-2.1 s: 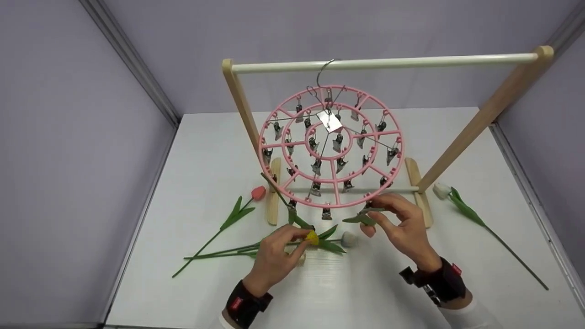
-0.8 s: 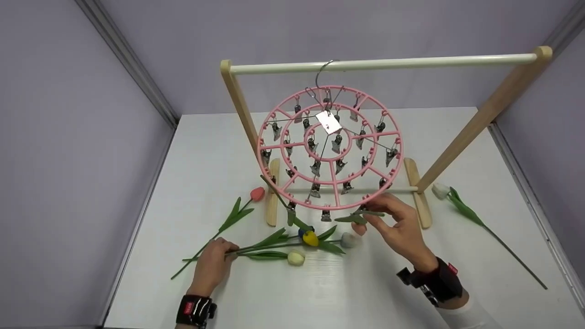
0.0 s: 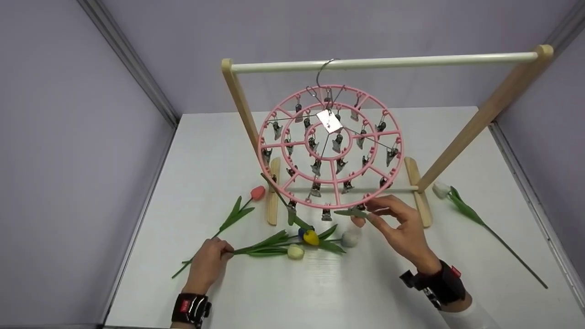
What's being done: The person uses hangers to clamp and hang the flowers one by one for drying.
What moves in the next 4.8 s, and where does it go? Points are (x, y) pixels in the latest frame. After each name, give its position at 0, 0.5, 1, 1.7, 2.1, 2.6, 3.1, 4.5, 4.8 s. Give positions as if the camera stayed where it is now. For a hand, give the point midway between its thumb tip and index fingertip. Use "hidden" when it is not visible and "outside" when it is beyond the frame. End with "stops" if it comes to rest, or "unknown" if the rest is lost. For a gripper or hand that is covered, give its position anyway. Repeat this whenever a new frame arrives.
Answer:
blue tulip: (258, 246) (257, 245) (247, 241) (230, 241) (254, 244) (287, 241) (317, 240) (355, 239) (360, 236)
left hand: (234, 253) (233, 252) (223, 245) (206, 236) (226, 237) (258, 234) (287, 232) (327, 229) (325, 222)
right hand: (368, 208) (373, 214) (374, 215) (376, 219) (376, 223) (363, 231) (346, 240) (352, 239) (360, 238)

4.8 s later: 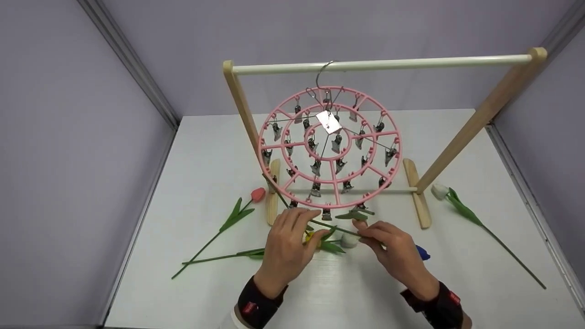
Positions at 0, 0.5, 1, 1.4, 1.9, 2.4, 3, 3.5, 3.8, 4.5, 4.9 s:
blue tulip: (360, 235) (363, 233) (356, 229) (354, 229) (350, 233) (347, 232) stops
left hand: (325, 222) (333, 222) (346, 220) (348, 224) (342, 223) stops
right hand: (359, 237) (357, 233) (353, 233) (352, 235) (377, 219) (396, 181) (392, 154) (389, 156) (390, 158) (381, 156) (384, 159)

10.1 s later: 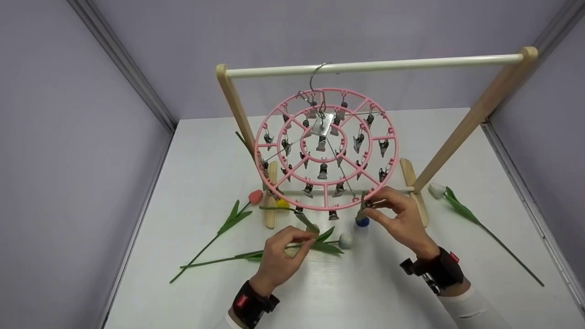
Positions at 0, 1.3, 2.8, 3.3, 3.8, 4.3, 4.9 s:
cream tulip: (249, 257) (248, 256) (268, 259) (293, 261) (316, 254) (333, 252) (340, 246)
left hand: (315, 238) (251, 256) (265, 256) (291, 257) (312, 245) (325, 245) (343, 254)
right hand: (365, 204) (379, 221) (376, 231) (364, 238) (339, 250) (339, 251) (349, 247)

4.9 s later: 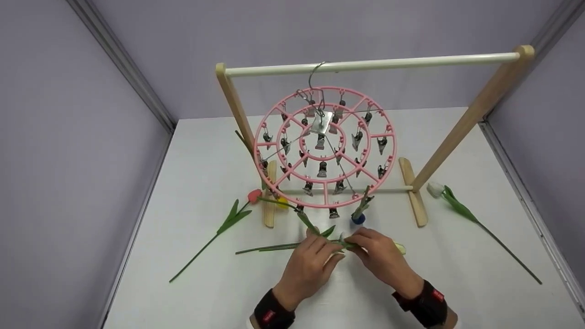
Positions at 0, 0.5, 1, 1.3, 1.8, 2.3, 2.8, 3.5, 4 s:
left hand: (343, 251) (333, 242) (321, 228) (324, 227) (321, 224) (320, 224) (319, 224) stops
right hand: (349, 245) (356, 241) (355, 241) (353, 242) (377, 215) (392, 178) (380, 170) stops

